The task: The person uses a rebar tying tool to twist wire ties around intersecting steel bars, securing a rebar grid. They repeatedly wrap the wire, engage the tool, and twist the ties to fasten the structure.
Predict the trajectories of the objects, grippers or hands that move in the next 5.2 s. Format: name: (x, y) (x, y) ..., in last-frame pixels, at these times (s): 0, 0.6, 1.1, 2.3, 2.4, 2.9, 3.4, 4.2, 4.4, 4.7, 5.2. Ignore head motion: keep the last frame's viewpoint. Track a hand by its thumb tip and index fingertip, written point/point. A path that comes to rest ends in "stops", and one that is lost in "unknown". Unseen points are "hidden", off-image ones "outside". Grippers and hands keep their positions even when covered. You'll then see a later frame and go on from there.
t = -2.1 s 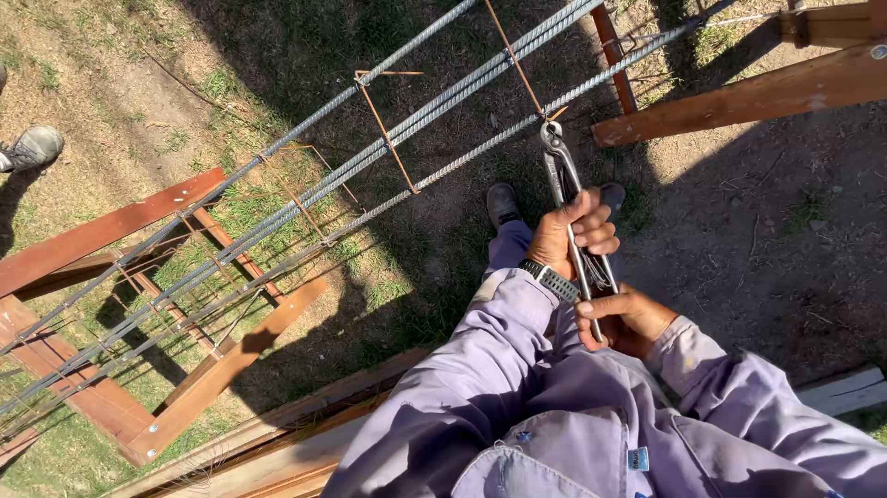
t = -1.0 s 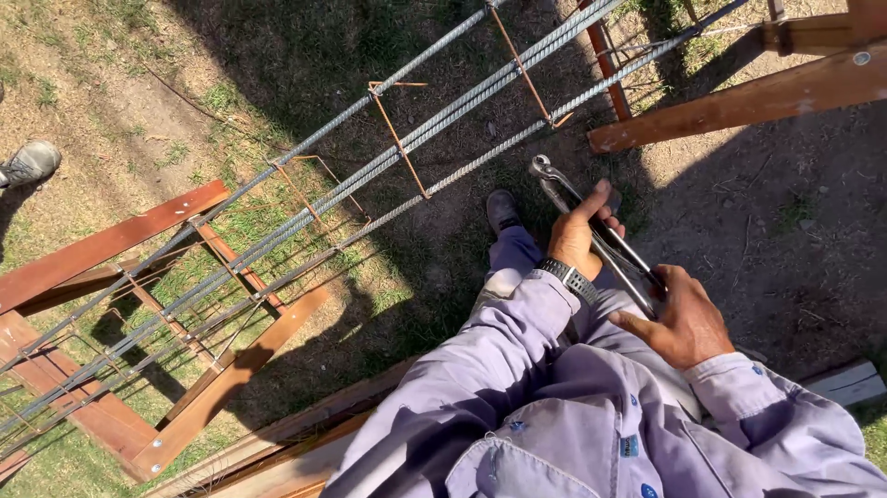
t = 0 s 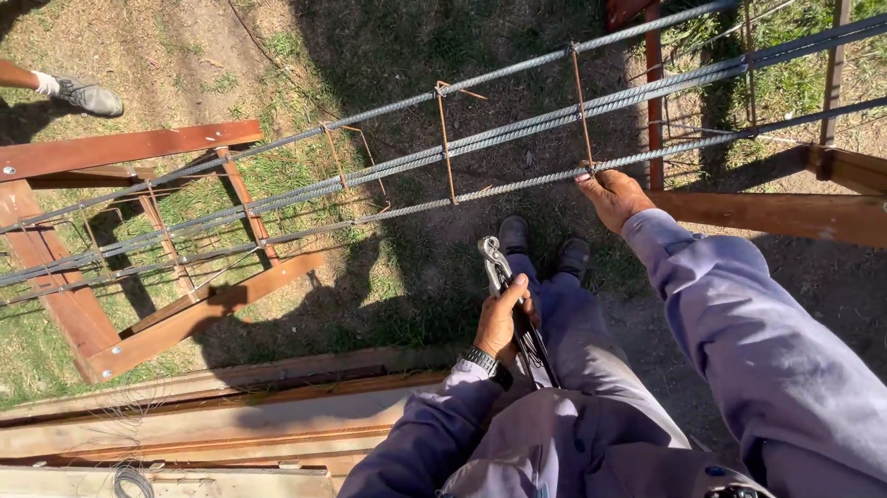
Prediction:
steel rebar tying pincers: (517, 310) (535, 308) (589, 280) (662, 300) (693, 286) (736, 293) (728, 315) (682, 320) (680, 333) (673, 361) (635, 304)
bundle of thin tie wire: (527, 339) (545, 325) (565, 265) (583, 306) (574, 306) (582, 290) (512, 302) (476, 340) (467, 333) (426, 322) (453, 333)
left hand: (528, 276)/(530, 294) (494, 265)/(536, 282) (593, 260)/(583, 269) (564, 326)/(563, 278) (559, 328)/(558, 306) (546, 316)/(538, 299) (478, 296)/(476, 309) (464, 396)/(452, 376) (454, 372)/(469, 361) (412, 354)/(435, 343) (454, 349)/(428, 353)
right hand: (580, 175)/(584, 186) (568, 253)/(572, 254) (544, 344)/(562, 312) (627, 268)/(628, 271) (658, 256)/(666, 256) (713, 253)/(719, 261) (704, 277)/(712, 287) (724, 248)/(702, 249) (701, 268)/(714, 266) (706, 302)/(729, 313) (607, 259)/(630, 275)

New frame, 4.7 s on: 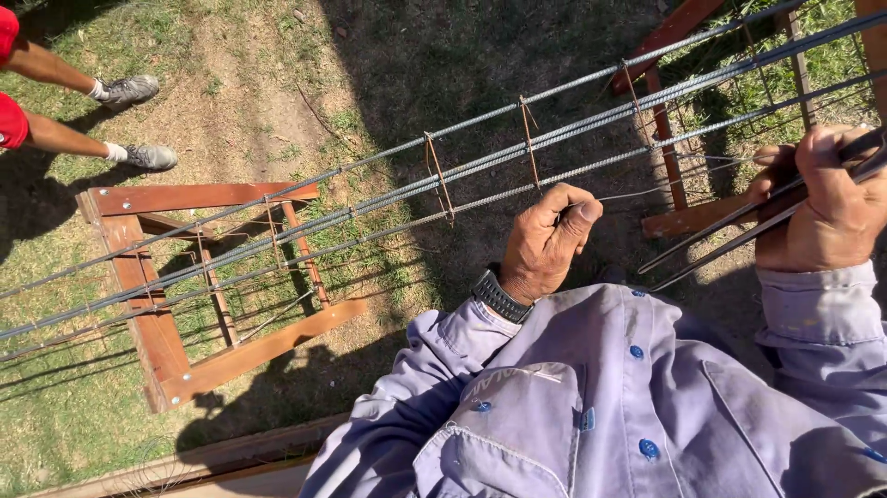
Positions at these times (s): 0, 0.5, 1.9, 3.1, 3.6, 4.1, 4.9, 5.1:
steel rebar tying pincers: (790, 198) (733, 201) (570, 181) (593, 195) (581, 169) (580, 198) (613, 201) (591, 193)
bundle of thin tie wire: (579, 210) (570, 267) hidden (549, 198) (550, 187) (550, 196) stops
left hand: (591, 207)/(595, 216) (577, 273)/(542, 297) (523, 267)/(525, 286) (559, 191)/(555, 201) (563, 187)/(557, 206) (569, 193)/(548, 185) (565, 199)/(555, 199) (562, 195)/(552, 198)
right hand: (809, 134)/(826, 145) (701, 173)/(724, 178) (549, 181)/(569, 189) (552, 182)/(568, 180) (555, 142)/(551, 144) (569, 202)/(580, 192) (566, 189)/(564, 189) (561, 176)/(564, 174)

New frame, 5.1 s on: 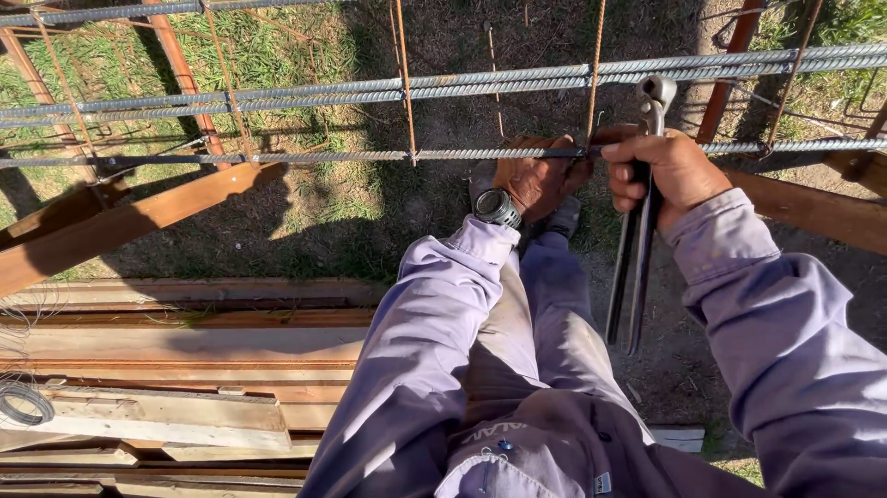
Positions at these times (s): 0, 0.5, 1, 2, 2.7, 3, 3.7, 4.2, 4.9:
steel rebar tying pincers: (640, 205) (617, 195) (626, 209) (587, 128) (607, 130) (716, 233) (597, 292) (582, 267) (563, 272)
bundle of thin tie wire: (575, 163) (579, 157) (568, 163) (567, 143) (528, 306) (497, 276) (497, 279) (507, 289) (530, 322)
left hand: (586, 160)/(570, 158) (590, 159)/(580, 147) (585, 161)/(576, 146) (592, 186)/(574, 184) (591, 184)/(566, 198) (566, 182)/(587, 167) (575, 172)/(590, 170) (585, 175)/(568, 192) (607, 185)/(574, 181)
right hand: (605, 155)/(612, 152) (624, 113)/(599, 138) (569, 163)/(587, 150) (570, 157)/(568, 140) (570, 151)/(583, 141) (670, 242)/(664, 233) (589, 332)/(579, 290) (556, 298)/(557, 265) (505, 310)/(521, 309)

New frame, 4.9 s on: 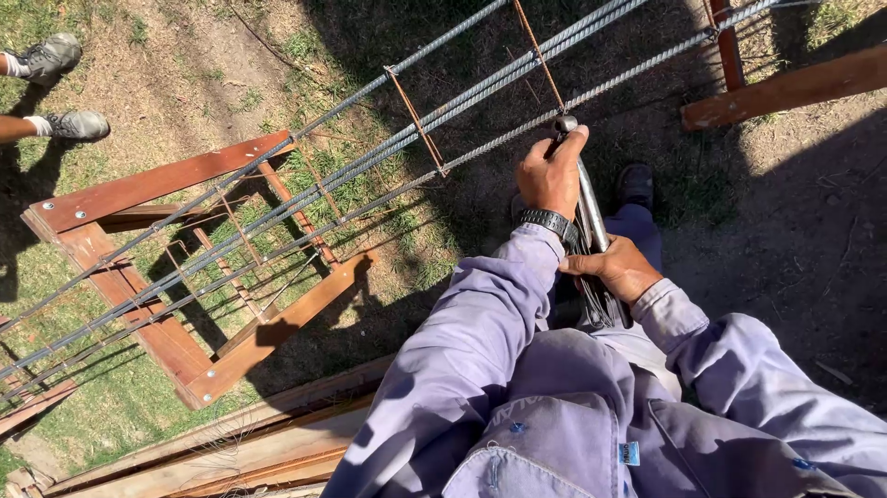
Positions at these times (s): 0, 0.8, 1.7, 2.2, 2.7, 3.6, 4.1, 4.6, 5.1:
steel rebar tying pincers: (589, 214) (597, 175) (611, 207) (606, 179) (631, 180) (709, 132) (671, 181) (653, 192) (672, 193)
bundle of thin tie wire: (582, 270) hidden (631, 245) (628, 206) (624, 169) (592, 240) (566, 277) (593, 278) (594, 246)
left hand: (585, 129)/(568, 143) (643, 149)/(615, 159) (640, 165)/(621, 196) (641, 157)/(618, 181) (656, 176)/(657, 195) (595, 199)/(603, 183) (579, 238)/(573, 285) (595, 257)/(614, 288) (599, 258)/(596, 260)
right hand: (554, 265)/(570, 261) (607, 203)/(614, 207) (597, 281)/(607, 277) (640, 240)/(641, 247) (636, 252)/(681, 256) (702, 201)/(706, 199) (637, 199)/(620, 141) (610, 193)/(632, 206) (632, 144)/(640, 146)

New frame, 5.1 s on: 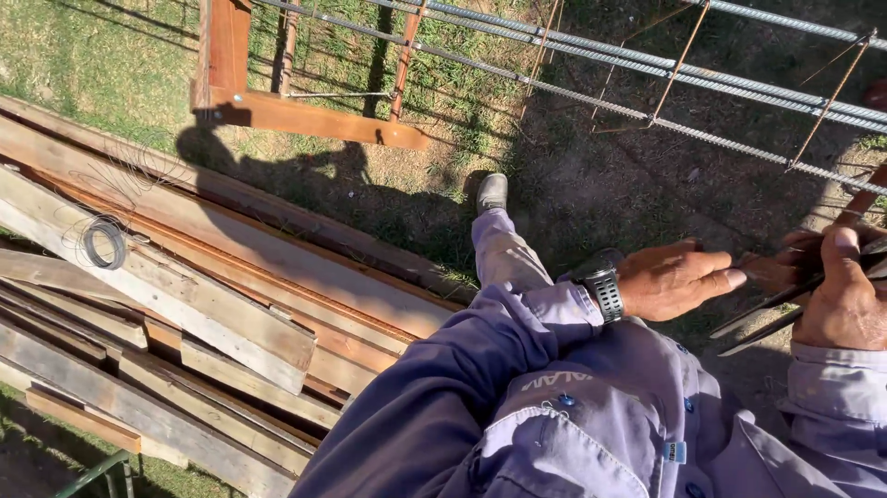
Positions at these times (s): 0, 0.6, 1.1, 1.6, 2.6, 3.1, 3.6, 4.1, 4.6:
steel rebar tying pincers: (825, 288) (678, 246) (662, 235) (645, 224) (700, 222) (625, 207) (620, 199) (597, 172) (613, 182)
bundle of thin tie wire: (721, 277) (612, 209) (521, 196) (499, 181) (498, 108) (501, 61) (490, 44) (482, 21) (489, 25)
left hand: (733, 286)/(713, 287) (590, 209)/(615, 201) (494, 189)/(532, 181) (414, 145)/(448, 166) (439, 91)/(445, 65) (467, 10)/outside outside outside outside
right hand: (840, 230)/(839, 237) (711, 194)/(693, 192) unknown

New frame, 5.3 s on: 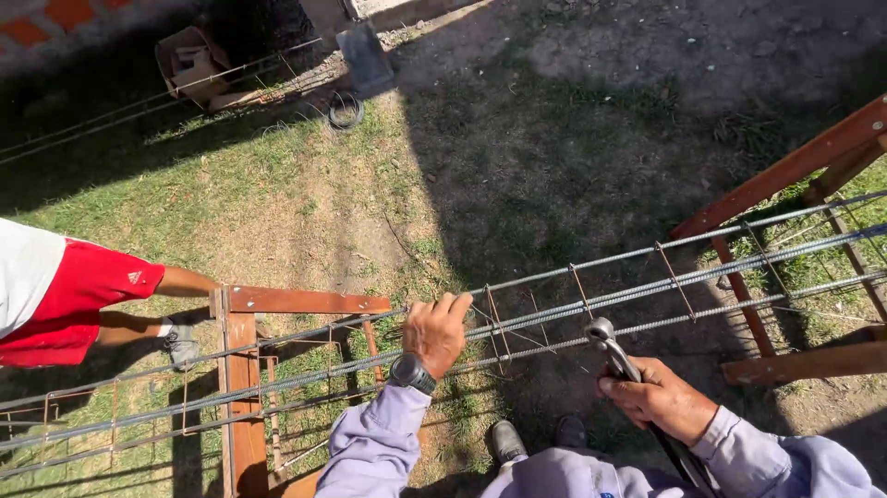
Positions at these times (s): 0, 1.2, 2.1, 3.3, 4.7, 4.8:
steel rebar tying pincers: (649, 401) (660, 463) (574, 371) (547, 362) (527, 347) (530, 360)
bundle of thin tie wire: (478, 321) (503, 492) hidden (508, 368) stops
left hand: (460, 311)/(465, 302) (498, 496)/outside (495, 461)/(501, 450) (512, 384)/(510, 370) (526, 383)/(521, 363) (523, 377)/(517, 357)
right hand: (600, 389)/(608, 397) (649, 481)/(633, 475) (535, 360)/(543, 355) (509, 347)/(532, 361) (506, 337)/(511, 344) (505, 354)/(511, 354)

